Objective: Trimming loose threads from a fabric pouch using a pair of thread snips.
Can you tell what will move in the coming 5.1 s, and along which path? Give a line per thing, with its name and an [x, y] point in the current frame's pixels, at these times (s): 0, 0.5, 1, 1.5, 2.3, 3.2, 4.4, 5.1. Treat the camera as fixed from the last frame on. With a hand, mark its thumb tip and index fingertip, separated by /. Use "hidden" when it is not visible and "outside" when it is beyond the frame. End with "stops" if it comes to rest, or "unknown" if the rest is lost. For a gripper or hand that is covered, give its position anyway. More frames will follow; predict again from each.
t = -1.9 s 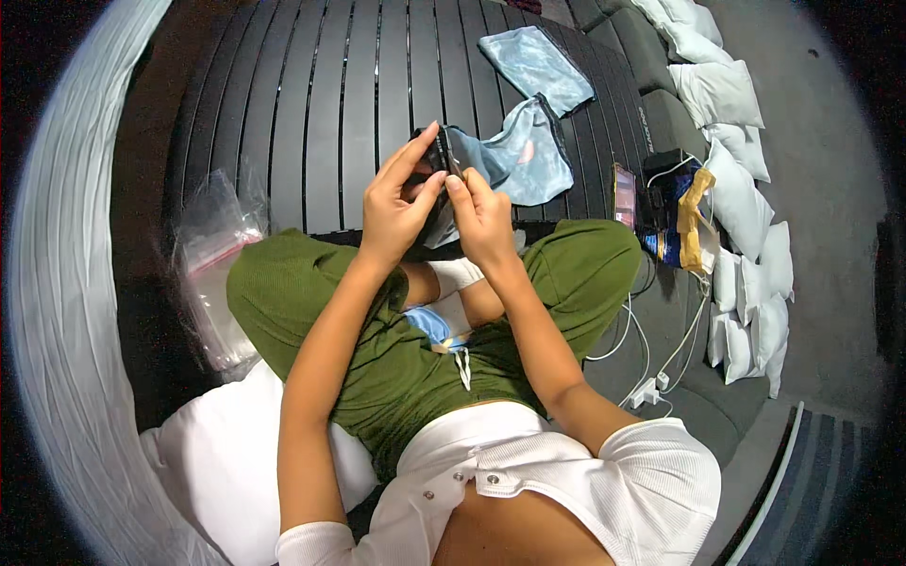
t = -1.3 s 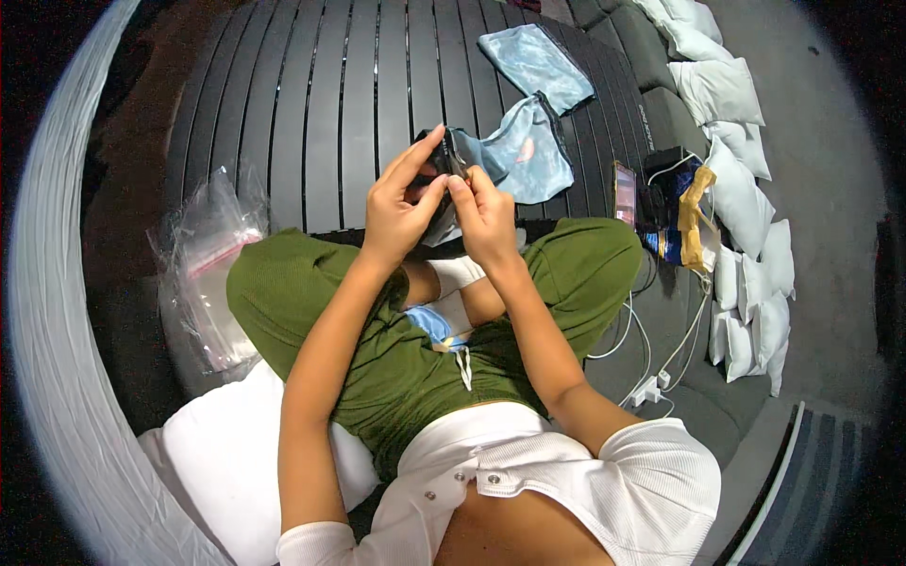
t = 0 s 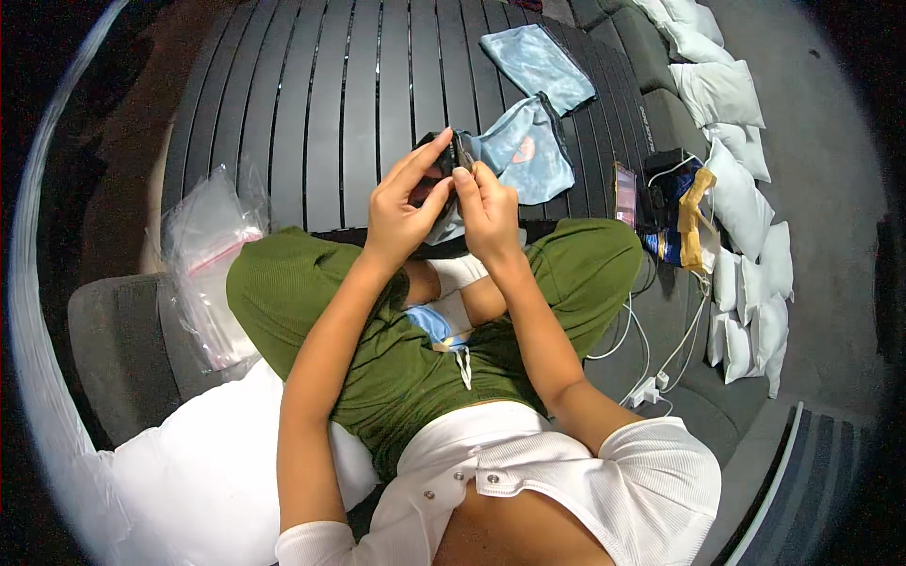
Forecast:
light blue fabric pouch with black trim and pink patch: [504, 158] [505, 156] [507, 156] [507, 155] [508, 155] [509, 152] [476, 173] [461, 167]
left hand: [446, 181]/[446, 133] [446, 181]/[444, 133] [444, 182]/[441, 131] [441, 179]/[438, 128] [441, 182]/[437, 130] [446, 184]/[388, 110] [388, 137]/[374, 104] [334, 125]/[331, 113]

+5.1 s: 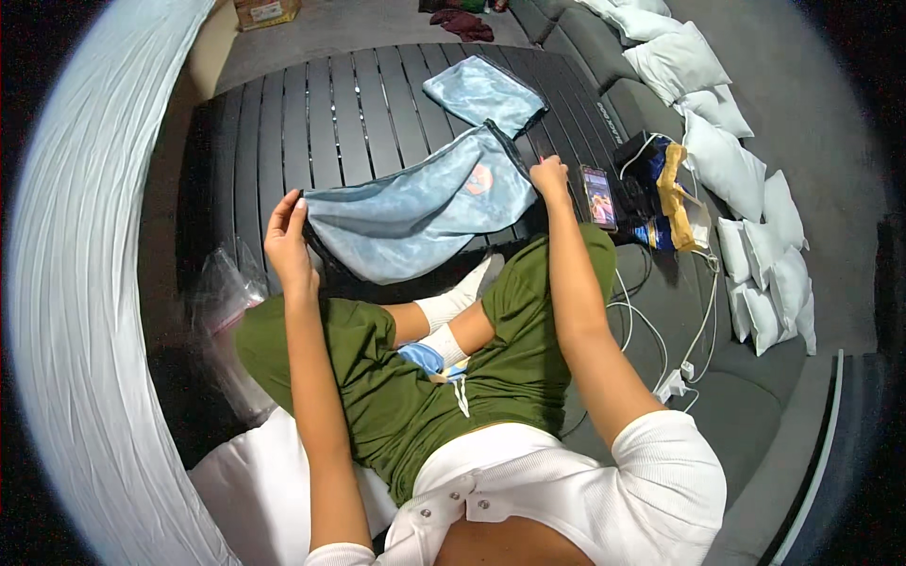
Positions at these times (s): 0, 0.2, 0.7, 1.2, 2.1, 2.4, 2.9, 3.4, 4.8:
light blue fabric pouch with black trim and pink patch: [418, 212] [410, 208] [406, 217] [422, 215] [389, 155] [385, 192] [388, 188] [402, 183] [389, 204]
left hand: [301, 201]/[297, 190] [287, 203]/[285, 195] [280, 201]/[276, 196] [329, 213]/[323, 199] [203, 174]/[206, 158] [225, 190]/[224, 177] [246, 180]/[246, 175] [257, 178]/[252, 161] [298, 195]/[275, 141]
right hand: [539, 165]/[552, 161] [540, 167]/[551, 169] [495, 160]/[506, 155] [481, 168]/[491, 162] [531, 137]/[503, 114] [510, 147]/[505, 119] [527, 124]/[525, 118] [566, 119]/[564, 116] [534, 186]/[536, 182]

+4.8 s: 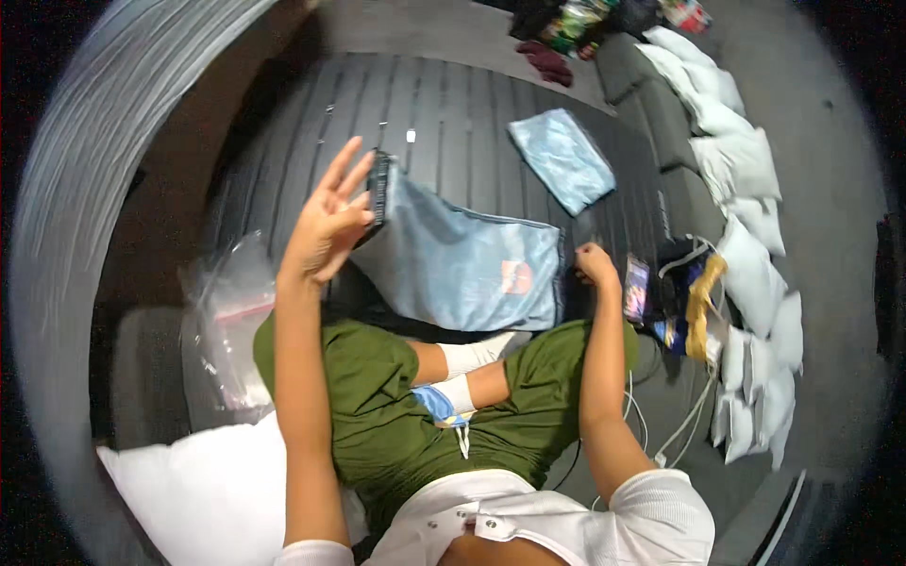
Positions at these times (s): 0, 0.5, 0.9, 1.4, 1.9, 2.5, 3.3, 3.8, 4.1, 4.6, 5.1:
light blue fabric pouch with black trim and pink patch: [457, 265] [457, 265] [445, 268] [450, 273] [442, 289] [432, 288] [443, 280] [448, 273] [446, 271] [443, 218] [452, 226]
red-handled thread snips: [582, 262] [584, 256] [584, 261] [532, 233] [474, 220] [464, 221] [442, 214] [543, 215] [558, 220] [630, 196] [612, 220]
left hand: [365, 225]/[350, 148] [381, 228]/[367, 152] [391, 233]/[383, 158] [393, 225]/[394, 169] [390, 224]/[390, 175] [412, 191]/[418, 179] [382, 192]/[392, 180] [374, 227]/[377, 220] [360, 214]/[365, 198] [303, 184]/[311, 163] [343, 204]/[346, 165]
right hand: [570, 257]/[573, 252] [579, 252]/[597, 252] [578, 260]/[589, 265] [510, 226]/[520, 232] [424, 239]/[458, 235] [418, 241]/[450, 234] [414, 232]/[432, 229] [523, 212]/[531, 221] [540, 221]/[554, 228] [612, 189]/[630, 201] [597, 215]/[609, 227]

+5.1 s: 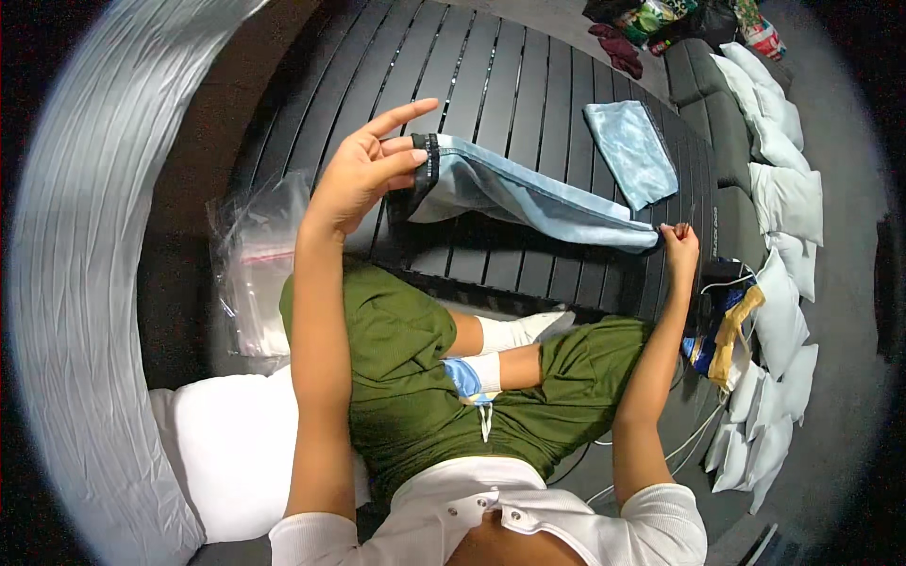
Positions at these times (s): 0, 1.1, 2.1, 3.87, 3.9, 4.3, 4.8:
light blue fabric pouch with black trim and pink patch: [527, 198] [551, 193] [518, 205] [487, 202] [487, 199] [496, 235] [695, 209]
red-handled thread snips: [679, 229] [516, 203] [583, 206] [589, 231] [589, 231] [582, 246] [743, 251]
left hand: [424, 152]/[430, 110] [485, 194]/[493, 138] [464, 166]/[473, 142] [529, 218]/[526, 240] [531, 225]/[526, 245] [542, 198]/[528, 221] unknown
right hand: [665, 220]/[674, 235] [496, 216]/[526, 226] [570, 207]/[581, 228] [554, 249]/[580, 249] [553, 248]/[580, 249] [553, 287]/[578, 258] [749, 234]/[736, 214]

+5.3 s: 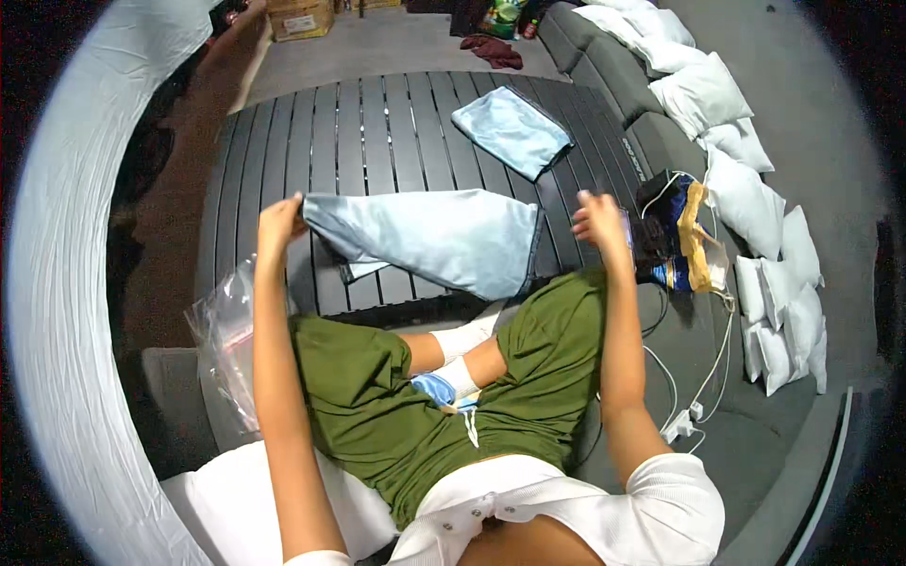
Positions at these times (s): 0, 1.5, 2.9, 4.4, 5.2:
light blue fabric pouch with black trim and pink patch: [432, 238] [442, 209] stops
red-handled thread snips: hidden [509, 205] [431, 264] stops
left hand: [299, 191]/[302, 207] [380, 227]/[389, 223] [373, 222]/[375, 225] stops
right hand: [580, 196]/[584, 209] [494, 200]/[503, 201] [438, 267]/[444, 264] stops

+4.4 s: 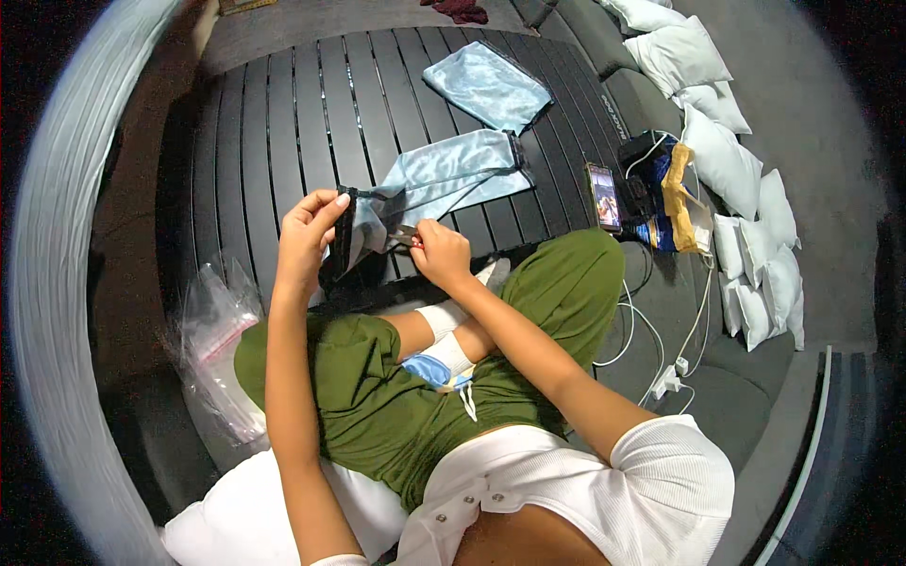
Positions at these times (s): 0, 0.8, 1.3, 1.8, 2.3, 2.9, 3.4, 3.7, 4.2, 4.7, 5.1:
light blue fabric pouch with black trim and pink patch: [429, 181] [427, 182] [425, 183] [426, 182] [426, 182] [422, 184] [423, 185] [426, 184] [426, 183] [410, 194] [403, 197]
red-handled thread snips: [409, 238] [411, 238] [410, 238] [412, 237] [412, 237] [411, 236] [412, 236] [415, 233] [449, 215] [535, 154] hidden
left hand: [342, 197]/[345, 201] [341, 199]/[345, 199] [343, 200]/[345, 201] [344, 197]/[345, 196] [346, 198]/[345, 195] [337, 195]/[340, 201] [349, 212]/[355, 188] [359, 221]/[365, 197] [367, 234]/[366, 186] [323, 207]/[338, 198] [297, 198]/[304, 191]
right hand: [417, 240]/[425, 236] [417, 240]/[425, 236] [418, 240]/[424, 236] [417, 242]/[424, 236] [418, 241]/[425, 236] [417, 240]/[425, 237] [418, 239]/[425, 236] [421, 238]/[427, 233] [436, 215]/[445, 224] [515, 153]/[521, 168] [497, 157]/[512, 161]

